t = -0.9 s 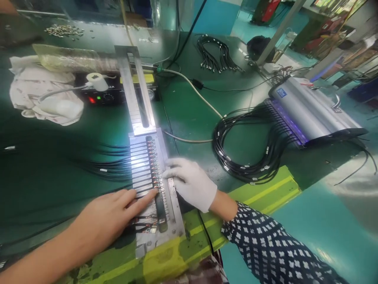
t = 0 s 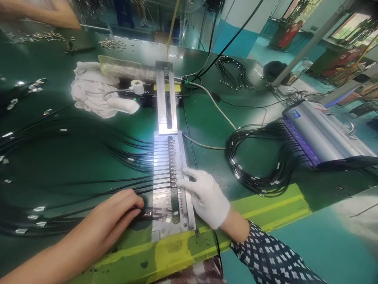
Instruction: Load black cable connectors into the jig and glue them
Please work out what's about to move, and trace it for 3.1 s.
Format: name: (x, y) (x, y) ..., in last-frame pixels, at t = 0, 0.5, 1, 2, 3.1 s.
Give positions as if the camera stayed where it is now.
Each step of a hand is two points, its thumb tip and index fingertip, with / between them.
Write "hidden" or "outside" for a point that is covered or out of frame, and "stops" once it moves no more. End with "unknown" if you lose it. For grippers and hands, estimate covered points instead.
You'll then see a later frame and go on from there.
bunch of black connector cables: (139, 213) (141, 208) (142, 209) (134, 220) (144, 209)
left hand: (139, 207)/(142, 211) (129, 198)/(160, 191) (136, 201)/(158, 194) (123, 219)/(130, 221) (144, 197)/(165, 196)

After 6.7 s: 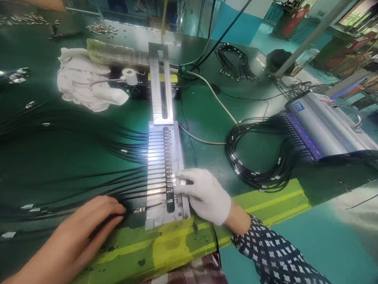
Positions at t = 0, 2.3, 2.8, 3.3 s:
bunch of black connector cables: (124, 207) (131, 197) stops
left hand: (110, 222)/(117, 215) (130, 215)/(151, 201) (112, 227)/(143, 210) (112, 224)/(143, 209)

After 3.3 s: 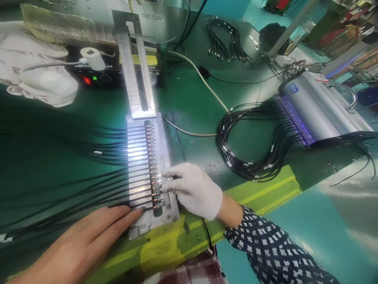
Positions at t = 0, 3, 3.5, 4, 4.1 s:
slotted metal jig lid: (135, 65) (139, 148) (155, 171) stops
glue syringe with green cap: (154, 46) (154, 46) (133, 24) hidden hidden
stained tube sleeve: (74, 28) (51, 17) (66, 11) hidden hidden
bunch of black connector cables: (115, 203) hidden (105, 195) stops
left hand: (93, 236)/(129, 216) (43, 19)/(33, 16) (116, 37)/(107, 19) unknown
right hand: (175, 184)/(161, 193) (138, 159)/(140, 161) unknown

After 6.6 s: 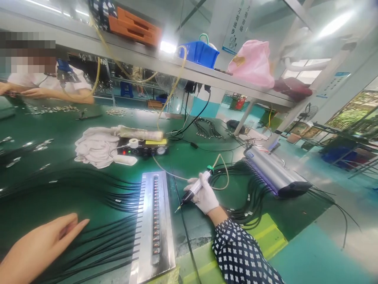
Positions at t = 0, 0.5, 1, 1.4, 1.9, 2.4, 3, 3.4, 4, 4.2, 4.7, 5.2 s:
glue syringe with green cap: (196, 188) (196, 188) (190, 173) (187, 175) (183, 186) (178, 188) stops
right hand: (199, 171)/(190, 182) (199, 171)/(190, 183) (181, 173)/(185, 173) (166, 174)/(171, 173) (162, 182)/(163, 182) (160, 182)/(161, 180) stops

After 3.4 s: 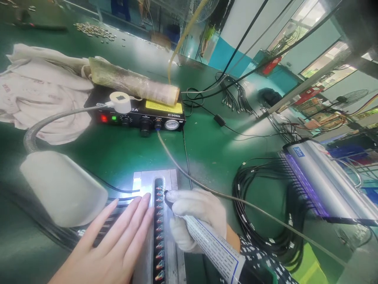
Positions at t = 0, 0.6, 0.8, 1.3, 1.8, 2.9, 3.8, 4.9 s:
glue syringe with green cap: (214, 248) (214, 249) (216, 248) (218, 247) (218, 245) (217, 247) (222, 249) (222, 246)
left hand: (137, 267)/(153, 217) (151, 272)/(154, 216) outside/(155, 215) outside/(154, 216) outside/(154, 216) outside/(155, 215) outside/(156, 213) outside/(157, 213)
right hand: (173, 215)/(172, 209) (174, 215)/(171, 210) (175, 216)/(172, 212) (174, 214)/(174, 211) (175, 213)/(174, 211) (174, 215)/(174, 212) (177, 219)/(178, 217) (175, 216)/(178, 214)

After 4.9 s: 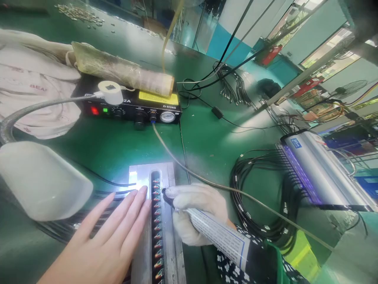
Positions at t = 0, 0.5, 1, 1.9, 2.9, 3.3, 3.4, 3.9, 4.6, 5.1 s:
glue syringe with green cap: (217, 234) (220, 241) (218, 237) (219, 236) (223, 251) (222, 244) (222, 244) (225, 248) (224, 248) (222, 243)
right hand: (171, 208)/(173, 206) (173, 213)/(173, 210) (170, 211)/(172, 207) (171, 209)/(173, 206) (176, 221)/(175, 220) (174, 215)/(176, 215) (174, 214)/(176, 213) (175, 220)/(175, 217) (174, 219)/(175, 216) (174, 213)/(176, 211)

